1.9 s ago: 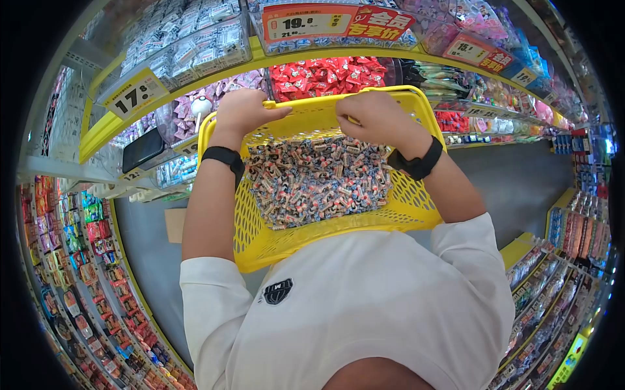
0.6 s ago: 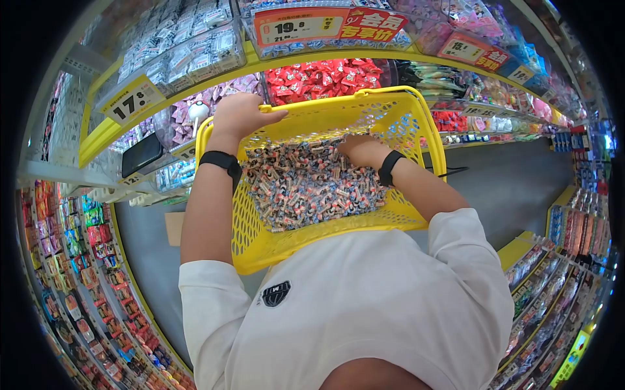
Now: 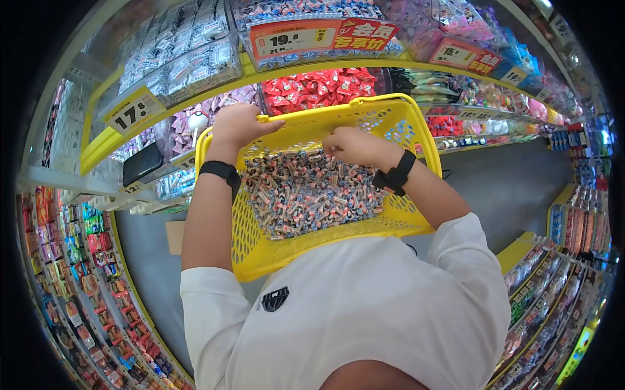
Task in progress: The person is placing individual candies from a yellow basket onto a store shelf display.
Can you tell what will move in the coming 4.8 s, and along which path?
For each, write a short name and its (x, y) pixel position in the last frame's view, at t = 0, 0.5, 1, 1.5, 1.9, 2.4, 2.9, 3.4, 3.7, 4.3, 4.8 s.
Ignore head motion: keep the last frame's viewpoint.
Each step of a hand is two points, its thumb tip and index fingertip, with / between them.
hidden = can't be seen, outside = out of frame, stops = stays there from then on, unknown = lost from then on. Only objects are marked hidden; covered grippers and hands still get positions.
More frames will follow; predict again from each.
small blue and white wrapped candy: (332, 149) (359, 68) outside (352, 8) (351, 8) (351, 5) hidden hidden hidden hidden hidden
right hand: (337, 153)/(333, 152) (369, 81)/(360, 75) (383, 6)/(386, 3) (366, 8)/(395, 16) (363, 9)/(389, 13) (358, 7)/(388, 15) (362, 9)/(385, 15) (360, 0)/outside (348, 78)/(354, 73) (329, 162)/(327, 161) (334, 167)/(328, 164)

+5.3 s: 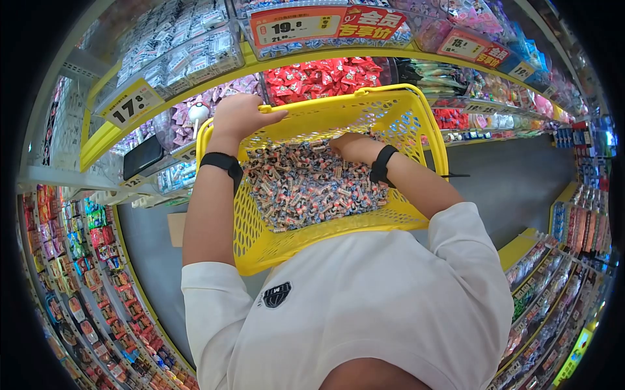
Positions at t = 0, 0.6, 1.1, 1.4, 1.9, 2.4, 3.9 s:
small blue and white wrapped candy: hidden (329, 150) (319, 86) (294, 3) outside hidden hidden
right hand: (340, 153)/(337, 150) (332, 160)/(325, 153) (323, 95)/(310, 85) (300, 2)/outside outside outside outside

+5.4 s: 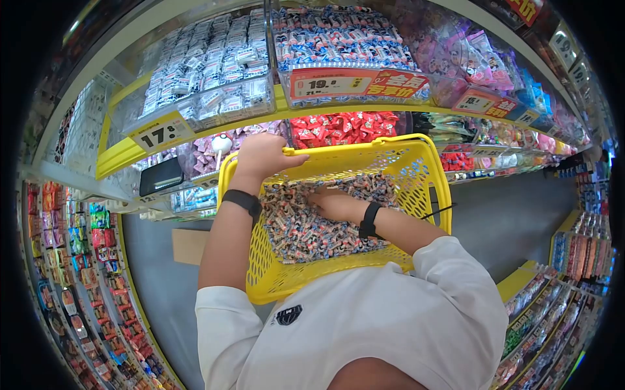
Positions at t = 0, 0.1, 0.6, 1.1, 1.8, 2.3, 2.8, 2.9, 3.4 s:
small blue and white wrapped candy: hidden hidden (313, 198) (327, 154) (291, 33) hidden hidden hidden hidden
right hand: (321, 211)/(309, 202) (321, 209)/(309, 200) (315, 199)/(307, 199) (327, 148)/(314, 145) (292, 33)/(293, 33) (279, 46)/(288, 48) (286, 48)/(295, 52) stops

